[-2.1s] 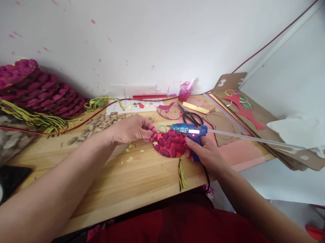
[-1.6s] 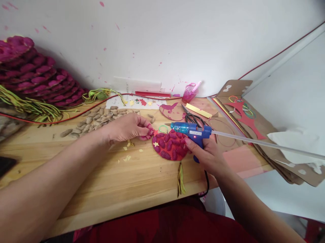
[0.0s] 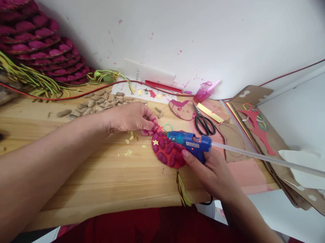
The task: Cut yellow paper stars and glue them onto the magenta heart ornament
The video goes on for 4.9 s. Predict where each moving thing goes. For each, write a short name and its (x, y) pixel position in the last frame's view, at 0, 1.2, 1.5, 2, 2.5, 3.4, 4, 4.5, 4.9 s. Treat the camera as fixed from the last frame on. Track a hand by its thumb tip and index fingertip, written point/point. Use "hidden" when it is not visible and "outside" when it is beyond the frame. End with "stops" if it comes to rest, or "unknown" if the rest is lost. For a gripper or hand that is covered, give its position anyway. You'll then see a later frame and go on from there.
blue hot glue gun: (191, 142) (204, 139) (204, 139) (205, 139) (206, 140) (225, 140) (222, 139) stops
left hand: (159, 131)/(158, 131) (157, 132)/(156, 133) (158, 132)/(157, 134) (157, 131)/(157, 134) (156, 128)/(160, 133) (151, 136)/(161, 142) (155, 139)/(158, 147) (157, 135)/(167, 137) (156, 139)/(168, 143)
right hand: (184, 153)/(175, 143) (197, 146)/(193, 153) (196, 147)/(196, 159) (197, 147)/(194, 159) (198, 147)/(194, 159) (221, 143)/(207, 147) (213, 144)/(207, 156) stops

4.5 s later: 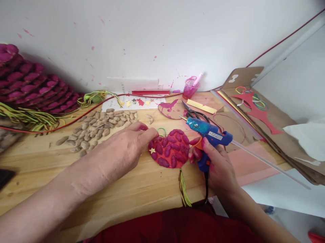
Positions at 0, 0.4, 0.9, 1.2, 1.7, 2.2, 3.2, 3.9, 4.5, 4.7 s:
blue hot glue gun: (210, 132) (208, 132) (204, 135) stops
left hand: (146, 142)/(157, 142) (145, 146)/(159, 147) (146, 145)/(158, 147) (136, 125)/(143, 126) (118, 108)/(126, 110) (117, 108)/(126, 108) (119, 104)/(123, 102) (123, 106)/(126, 105) (130, 105)/(130, 104) (129, 105)/(129, 105)
right hand: (202, 139)/(198, 151) (201, 139)/(197, 152) (196, 142)/(192, 154) (196, 143)/(193, 156) (195, 142)/(193, 154) (193, 143)/(192, 157) (193, 144)/(192, 155) (194, 144)/(190, 154) stops

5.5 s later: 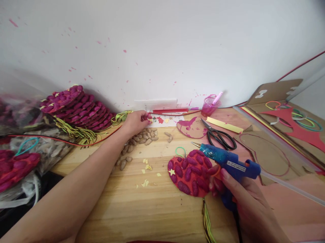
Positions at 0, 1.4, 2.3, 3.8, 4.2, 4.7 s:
blue hot glue gun: (230, 162) (226, 161) (228, 175) (221, 179) (221, 180) (236, 167)
yellow paper star: (150, 120) (163, 136) (176, 161) (179, 162) stops
left hand: (151, 122)/(150, 119) (165, 134)/(159, 134) (178, 158)/(177, 160) (177, 162)/(178, 161) stops
right hand: (219, 172)/(219, 185) (217, 170)/(216, 179) (222, 190)/(221, 197) (215, 192)/(202, 171) (216, 193)/(203, 173) (229, 175)/(226, 189)

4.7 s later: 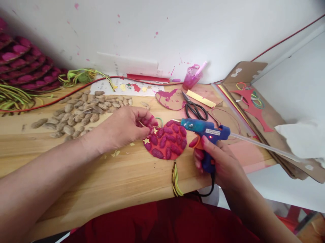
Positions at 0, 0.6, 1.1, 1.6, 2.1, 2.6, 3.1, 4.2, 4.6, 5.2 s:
yellow paper star: (155, 131) (160, 133) stops
left hand: (151, 131)/(156, 128) (157, 135)/(161, 132) (158, 134)/(162, 130) (158, 131)/(161, 129) (157, 143)/(164, 138) (157, 145)/(165, 140) (152, 139)/(161, 136) (117, 91)/(118, 94) (136, 116)/(137, 116) (137, 116)/(138, 118)
right hand: (200, 138)/(195, 150) (203, 136)/(195, 145) (201, 139)/(194, 148) (200, 138)/(192, 147) (200, 137)/(192, 147) (199, 138)/(190, 148) (198, 139)/(191, 147) (196, 144)/(189, 155) stops

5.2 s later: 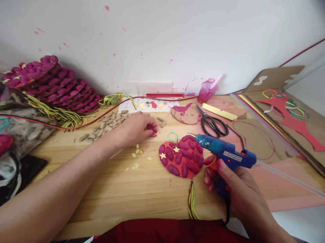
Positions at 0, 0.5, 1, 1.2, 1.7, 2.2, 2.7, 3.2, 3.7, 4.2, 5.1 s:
blue hot glue gun: (227, 152) (226, 153) (225, 156) (217, 153) (205, 153) (205, 153) (204, 153) (205, 153) (203, 153) (202, 153) (208, 153)
yellow paper star: (154, 135) (156, 132) (169, 152) (177, 163) (179, 171) (180, 170) (179, 173) (180, 171) (178, 171) (178, 170) (185, 167)
left hand: (154, 131)/(155, 133) (156, 131)/(154, 132) (171, 154)/(173, 151) (179, 169)/(182, 158) (184, 178)/(187, 167) (186, 176)/(188, 163) (184, 176)/(186, 161) (184, 175)/(186, 158) (183, 175)/(184, 158) (182, 175)/(184, 158) (168, 173)/(175, 173)
right hand: (216, 161)/(209, 174) (214, 160)/(208, 173) (214, 166)/(207, 174) (199, 167)/(196, 168) (184, 171)/(184, 168) (182, 171)/(186, 171) (181, 171)/(185, 171) (182, 171)/(186, 169) (180, 170)/(183, 167) (180, 171)/(183, 167) (189, 170)/(192, 169)

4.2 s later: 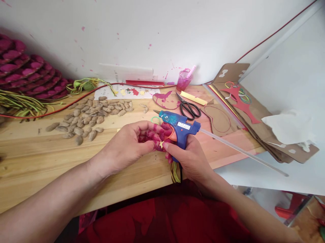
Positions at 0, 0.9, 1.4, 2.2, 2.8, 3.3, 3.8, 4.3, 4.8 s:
blue hot glue gun: (180, 126) (184, 125) (182, 125) (188, 129) (187, 146) (185, 149) (184, 149) (184, 149) (193, 141)
yellow paper star: (161, 144) (167, 140) (167, 141) (156, 138) (147, 133) (152, 140) stops
left hand: (164, 145)/(166, 133) (153, 146)/(159, 145) (155, 148)/(163, 146) (154, 138)/(151, 142) (145, 135)/(144, 135) (150, 143)/(149, 143) (149, 143)/(149, 145) stops
right hand: (163, 142)/(165, 141) (170, 140)/(173, 140) (168, 141)/(169, 139) (180, 139)/(182, 152) (183, 156)/(175, 153) (183, 159)/(178, 158) (182, 161)/(178, 158) (182, 161)/(181, 161) (189, 151)/(194, 165)

